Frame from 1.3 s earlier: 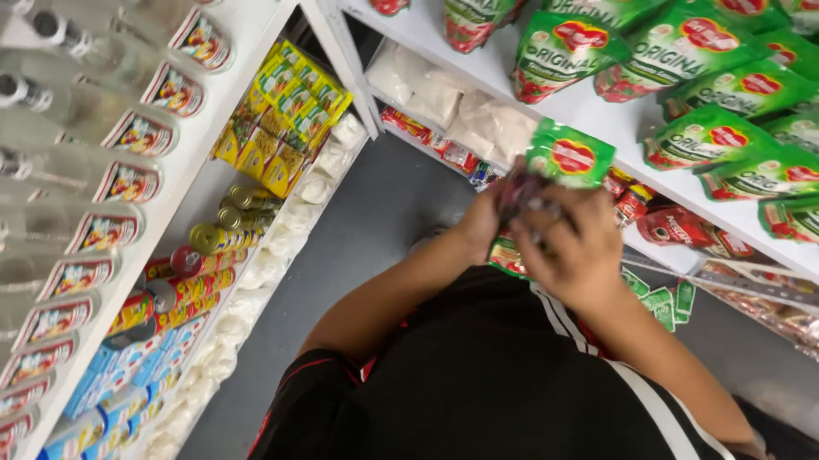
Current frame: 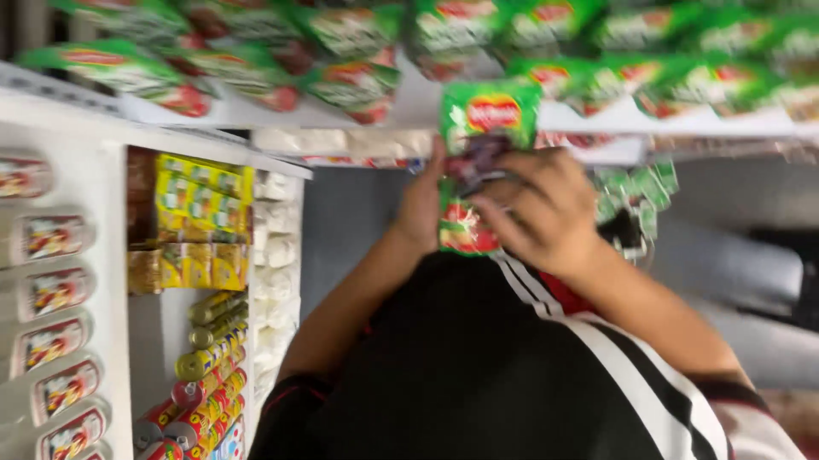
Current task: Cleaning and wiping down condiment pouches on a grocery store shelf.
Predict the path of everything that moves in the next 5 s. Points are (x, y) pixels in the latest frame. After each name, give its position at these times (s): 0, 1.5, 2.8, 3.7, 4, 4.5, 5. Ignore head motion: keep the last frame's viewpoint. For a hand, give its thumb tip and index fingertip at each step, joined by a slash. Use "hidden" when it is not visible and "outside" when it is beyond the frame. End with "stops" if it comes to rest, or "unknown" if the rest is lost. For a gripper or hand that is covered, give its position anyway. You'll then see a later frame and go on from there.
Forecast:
green Del Monte tomato sauce pouch: (481, 166) (518, 166) (477, 224) (461, 231) (460, 222) (453, 224) (445, 222)
dark multicolored cleaning cloth: (479, 164) (536, 244) (528, 155) (506, 199) (438, 279) (456, 263) (463, 250)
left hand: (433, 144)/(488, 148) (518, 208)/(512, 117) (439, 193)/(488, 197) (432, 207)/(475, 212) (428, 190)/(477, 203) (421, 191)/(464, 200) (412, 190)/(459, 199)
right hand: (480, 203)/(490, 195) (573, 160)/(532, 146) (498, 192)/(494, 169) (490, 229)/(480, 214) (441, 312)/(426, 292) (456, 296)/(441, 279) (458, 288)/(442, 271)

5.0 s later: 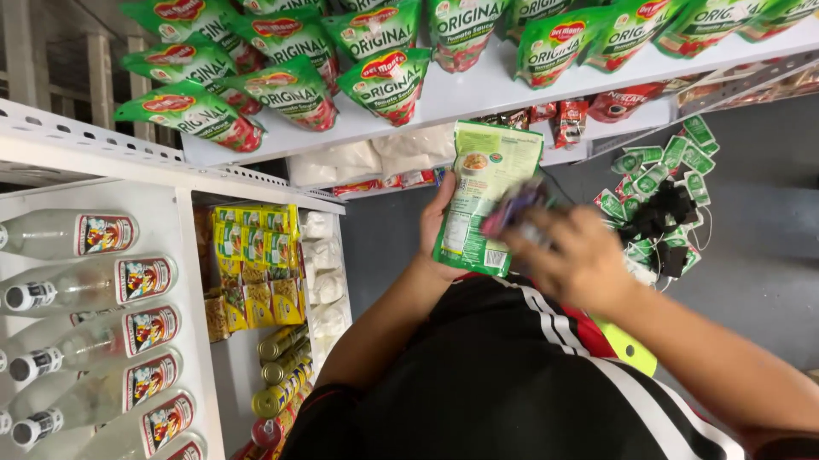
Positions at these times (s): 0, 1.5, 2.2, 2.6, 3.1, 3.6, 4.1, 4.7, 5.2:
green Del Monte tomato sauce pouch: (486, 198) (523, 232) (512, 197) (526, 177) (561, 169) (562, 158) (577, 152) (541, 168) (498, 154)
dark multicolored cleaning cloth: (518, 211) (545, 156) (501, 242) (527, 182) (564, 187) (589, 191) (601, 166) (571, 161) (537, 133)
left hand: (446, 176)/(494, 171) (498, 198)/(531, 200) (479, 169)/(517, 172) (494, 153)/(533, 154) (517, 142)/(563, 137) (511, 144)/(560, 140) (525, 148)/(576, 132) (502, 163)/(534, 150) (460, 142)/(491, 133)
right hand: (524, 248)/(503, 237) (537, 194)/(523, 181) (556, 226)/(541, 219) (538, 212)/(516, 204) (578, 211)/(555, 208) (609, 219)/(583, 218) (619, 190)/(593, 191) (588, 190)/(562, 187) (546, 162)/(525, 160)

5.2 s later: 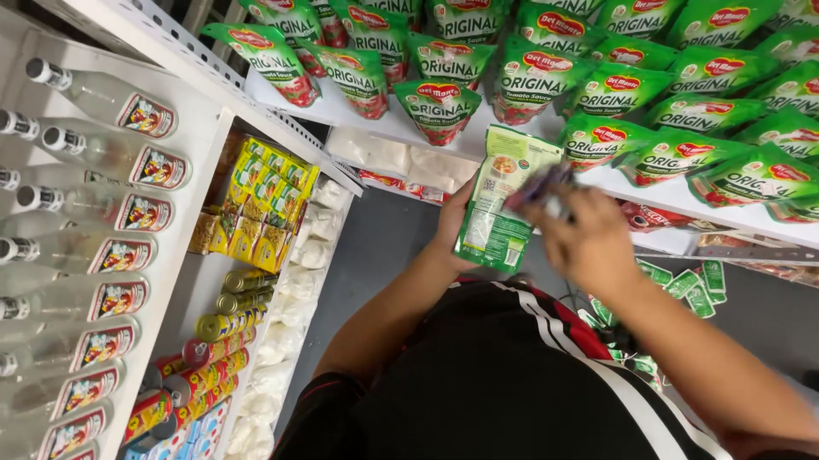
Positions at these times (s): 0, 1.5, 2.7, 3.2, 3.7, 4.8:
green Del Monte tomato sauce pouch: (505, 198) (501, 184) (510, 175) stops
dark multicolored cleaning cloth: (541, 192) (541, 232) (556, 241) (552, 279) (587, 230) (591, 234)
left hand: (478, 173)/(507, 178) (472, 160)/(498, 156) (500, 172)/(492, 158) (506, 167)/(492, 147) (504, 182)/(503, 164) (501, 177)/(519, 140)
right hand: (539, 220)/(522, 210) (529, 259)/(511, 244) (537, 243)/(536, 226) (551, 240)/(547, 225) (559, 239)/(557, 226) (561, 235)/(563, 229)

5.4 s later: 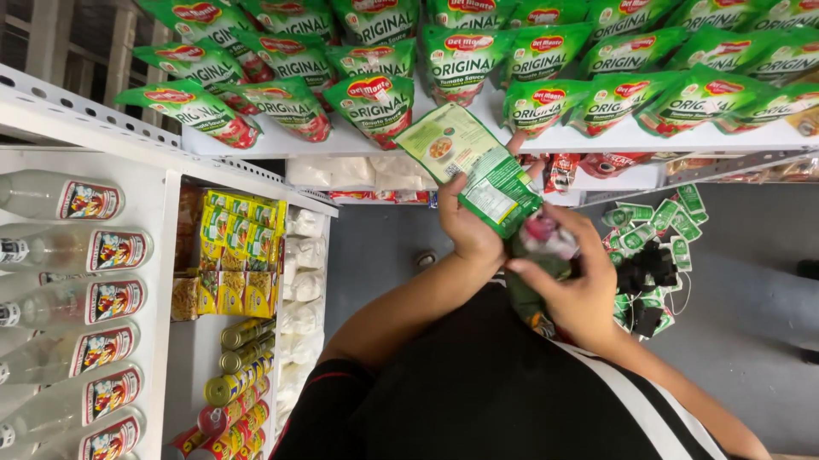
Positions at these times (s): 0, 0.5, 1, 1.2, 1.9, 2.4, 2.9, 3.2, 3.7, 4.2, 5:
green Del Monte tomato sauce pouch: (471, 169) (486, 174) (483, 184) (516, 184) (508, 207) (500, 209) (514, 223) (561, 237) (543, 236) (452, 229) (487, 220)
dark multicolored cleaning cloth: (540, 256) (546, 248) (590, 251) (534, 224) (531, 153) (515, 155) (570, 161) (591, 222) (614, 179) (446, 176) (512, 154)
left hand: (462, 175)/(471, 128) (478, 180)/(499, 149) (486, 189)/(480, 166) (499, 191)/(504, 177) (466, 180)/(512, 176) (466, 177)/(503, 175) (482, 184)/(522, 190) (533, 191)/(569, 212) (513, 187)/(558, 205) (404, 207)/(450, 196) (444, 196)/(484, 189)
right hand: (512, 261)/(544, 207) (531, 241)/(541, 234) (566, 247)/(576, 229) (540, 233)/(538, 219) (517, 171)/(520, 156) (506, 183)/(503, 177) (543, 181)/(541, 171) (571, 243)/(568, 231) (578, 205)/(570, 195) (440, 216)/(435, 212) (492, 190)/(488, 180)

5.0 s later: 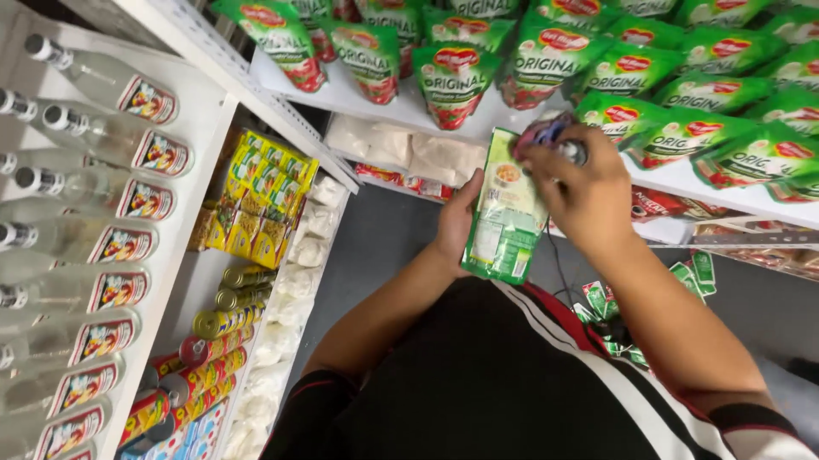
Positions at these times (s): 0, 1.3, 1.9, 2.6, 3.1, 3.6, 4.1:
green Del Monte tomato sauce pouch: (508, 207) (572, 206) (538, 188) (510, 175) (496, 166) (513, 154) (586, 121)
dark multicolored cleaning cloth: (550, 141) (600, 255) (536, 216) (523, 256) (541, 249) (520, 269) (538, 229)
left hand: (474, 173)/(513, 177) (561, 189)/(533, 135) (496, 154)/(576, 173) (509, 185)/(528, 139) (481, 176)/(516, 126) (497, 155)/(533, 101) (577, 136)/(605, 95)
right hand: (523, 171)/(521, 161) (581, 200)/(610, 166) (513, 245)/(514, 223) (505, 267)/(511, 246) (522, 265)/(529, 245) (523, 241)/(524, 229) (531, 192)/(533, 183)

